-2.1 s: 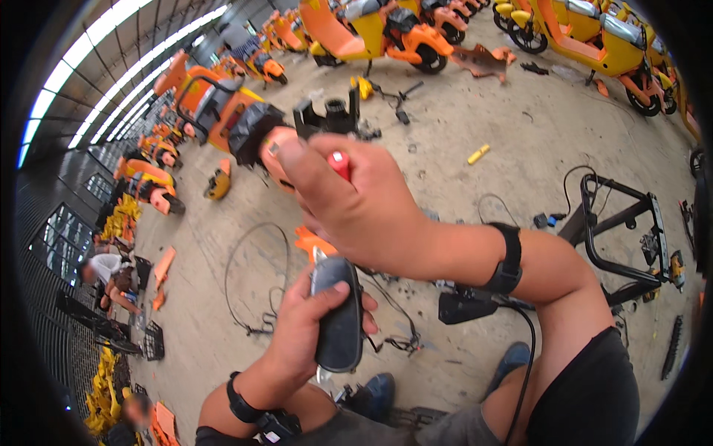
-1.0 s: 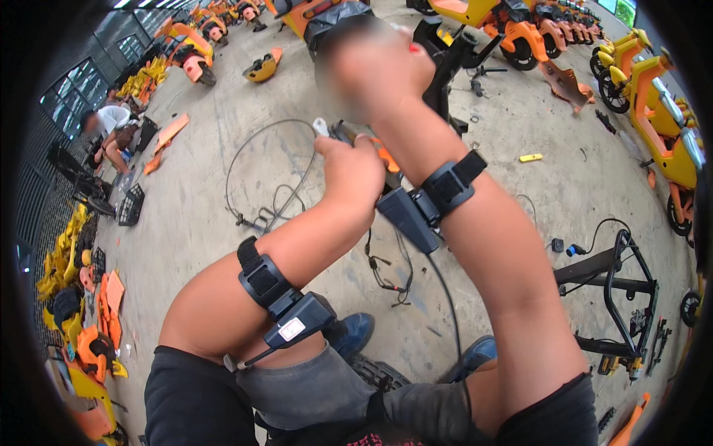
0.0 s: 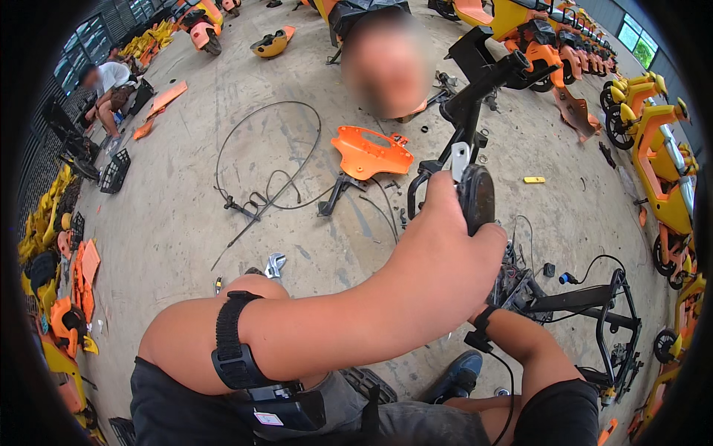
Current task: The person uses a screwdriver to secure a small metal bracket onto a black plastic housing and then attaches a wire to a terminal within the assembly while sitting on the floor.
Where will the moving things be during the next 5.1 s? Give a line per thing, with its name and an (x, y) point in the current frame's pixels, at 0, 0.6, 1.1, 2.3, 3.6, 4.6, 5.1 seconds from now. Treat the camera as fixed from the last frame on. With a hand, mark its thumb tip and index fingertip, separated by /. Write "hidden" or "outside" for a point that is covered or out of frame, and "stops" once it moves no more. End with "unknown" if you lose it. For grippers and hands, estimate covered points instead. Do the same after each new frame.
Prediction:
black oval plastic housing with wires: (477, 201) (477, 214) (476, 244) (458, 177) (453, 200) (459, 202) (441, 210)
left hand: (493, 228)/(470, 213) (487, 243)/(460, 223) (509, 245)/(496, 213) (486, 181)/(452, 113) (483, 216)/(471, 181) (507, 194)/(489, 156) (486, 183)/(471, 166)
right hand: (423, 303)/(424, 299) (425, 310)/(425, 311) (449, 219)/(449, 216) (530, 192)/(520, 171) (498, 215)/(486, 178) (483, 192)/(474, 187) (460, 194)/(462, 187)

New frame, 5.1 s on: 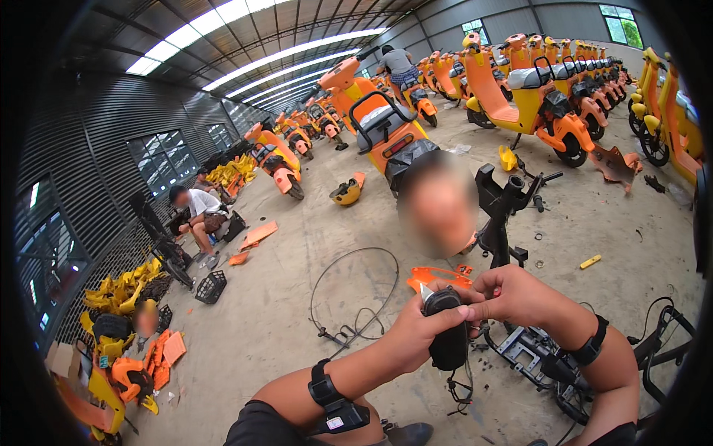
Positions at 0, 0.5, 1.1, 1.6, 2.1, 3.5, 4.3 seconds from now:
red-handled screwdriver: hidden hidden hidden (513, 247) (503, 252) (491, 266) (495, 269)
left hand: (468, 307)/(469, 296) (460, 300)/(474, 302) (452, 283)/(465, 293) (438, 282)/(447, 289) (440, 280)/(449, 287) (437, 283)/(451, 288) (437, 285)/(451, 291)
right hand: (464, 316)/(473, 309) (465, 322)/(462, 317) (462, 306)/(469, 298) (500, 244)/(490, 217) (504, 244)/(505, 208) (490, 266)/(487, 237) (483, 277)/(487, 249)

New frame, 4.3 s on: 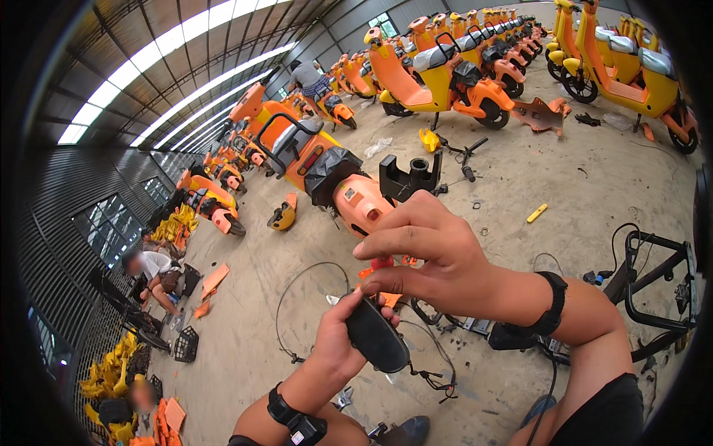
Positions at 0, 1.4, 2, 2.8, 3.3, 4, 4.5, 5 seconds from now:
red-handled screwdriver: (381, 268) (360, 282) (387, 269) (387, 286) (394, 270) (384, 283) (391, 274) (392, 278)
left hand: (357, 290)/(375, 292) (354, 290)/(377, 293) (360, 293)/(381, 293) (364, 291)/(378, 294) (362, 292)/(376, 296) (364, 290)/(384, 297) (372, 294)/(390, 297) (372, 292)/(387, 295)
right hand: (373, 278)/(363, 251) (372, 282)/(347, 265) (380, 288)/(367, 255) (381, 274)/(377, 247) (379, 279)/(393, 253) (388, 297)/(375, 274) (386, 290)/(393, 258) (394, 283)/(403, 262)

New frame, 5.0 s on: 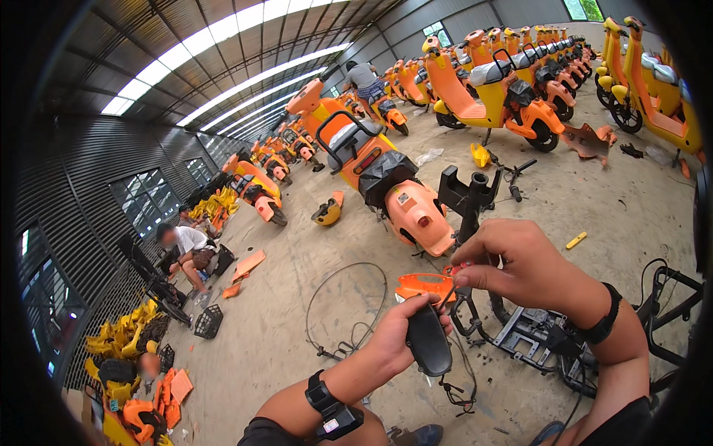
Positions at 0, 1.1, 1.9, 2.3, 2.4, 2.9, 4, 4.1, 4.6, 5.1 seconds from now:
black oval plastic housing with wires: (428, 339) (428, 336) (431, 338) (429, 343) (430, 342) (426, 337) (414, 342) (412, 342) (414, 344) (399, 339)
red-handled screwdriver: (457, 279) (467, 272) (468, 272) (470, 277) (471, 278) (467, 273) (458, 299) (459, 302) (458, 299) (461, 282)
left hand: (424, 294)/(437, 299) (426, 294)/(437, 297) (426, 293)/(438, 297) (429, 299)/(438, 304) (428, 298)/(439, 302) (419, 292)/(433, 296) (411, 300)/(420, 303) (411, 299)/(420, 302) (414, 301)/(423, 304) (396, 297)/(399, 297)
right hand: (459, 284)/(468, 265) (467, 256)/(489, 249) (476, 268)/(484, 252) (472, 250)/(495, 255) (473, 251)/(495, 255) (474, 277)/(474, 258) (461, 300)/(489, 279) (463, 309)/(488, 283) (459, 294)/(497, 280) (468, 257)/(487, 277)

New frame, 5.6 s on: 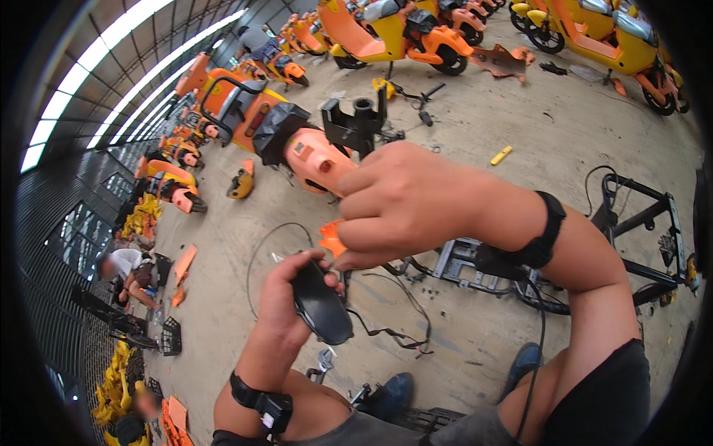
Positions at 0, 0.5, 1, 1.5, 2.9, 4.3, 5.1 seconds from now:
black oval plastic housing with wires: (321, 303) (309, 300) (307, 289) (338, 318) (351, 332) (351, 311) (362, 313)
red-handled screwdriver: (338, 262) (346, 229) (322, 237) hidden (326, 279) (327, 218) (338, 286)
left hand: (305, 254)/(318, 257) (287, 257)/(296, 257) (274, 240)/(297, 237) (309, 245)/(338, 240) (343, 259)/(375, 263) (323, 247)/(354, 254) (346, 251)/(371, 260)
right hand: (345, 256)/(373, 226) (341, 204)/(375, 213) (319, 249)/(316, 214) (287, 294)/(250, 263) (319, 318)/(309, 310) (302, 247)/(298, 232) (345, 295)/(326, 294)

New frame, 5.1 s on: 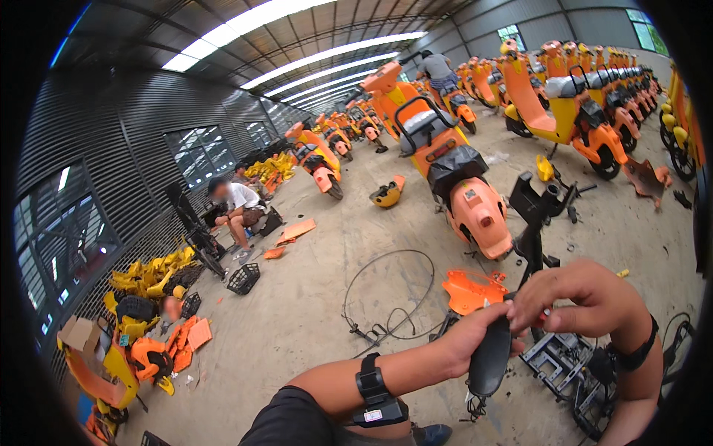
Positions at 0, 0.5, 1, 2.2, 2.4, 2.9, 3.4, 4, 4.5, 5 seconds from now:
black oval plastic housing with wires: (490, 355) (491, 353) (487, 336) (477, 345) (476, 345) (480, 352) (485, 345) (477, 340) (480, 346) (473, 361)
red-handled screwdriver: (539, 320) (542, 316) (518, 279) (520, 282) (515, 282) (528, 281) (544, 279) (523, 266) (521, 273) (525, 324)
left hand: (508, 301)/(519, 317) (509, 299)/(519, 315) (481, 285)/(499, 297) (480, 286)/(501, 294) (481, 284)/(503, 290) (486, 282)/(508, 289) (478, 274)/(513, 288) (461, 276)/(496, 288) (467, 278)/(506, 302) (471, 283)/(505, 304)
right hand: (543, 327)/(525, 323) (529, 337)/(525, 316) (507, 282)/(504, 262) (505, 298)/(525, 278) (497, 292)/(527, 281) (501, 312)/(498, 289) (538, 295)/(505, 278) (515, 280)/(500, 273) (518, 283)/(499, 256) (531, 338)/(510, 314)

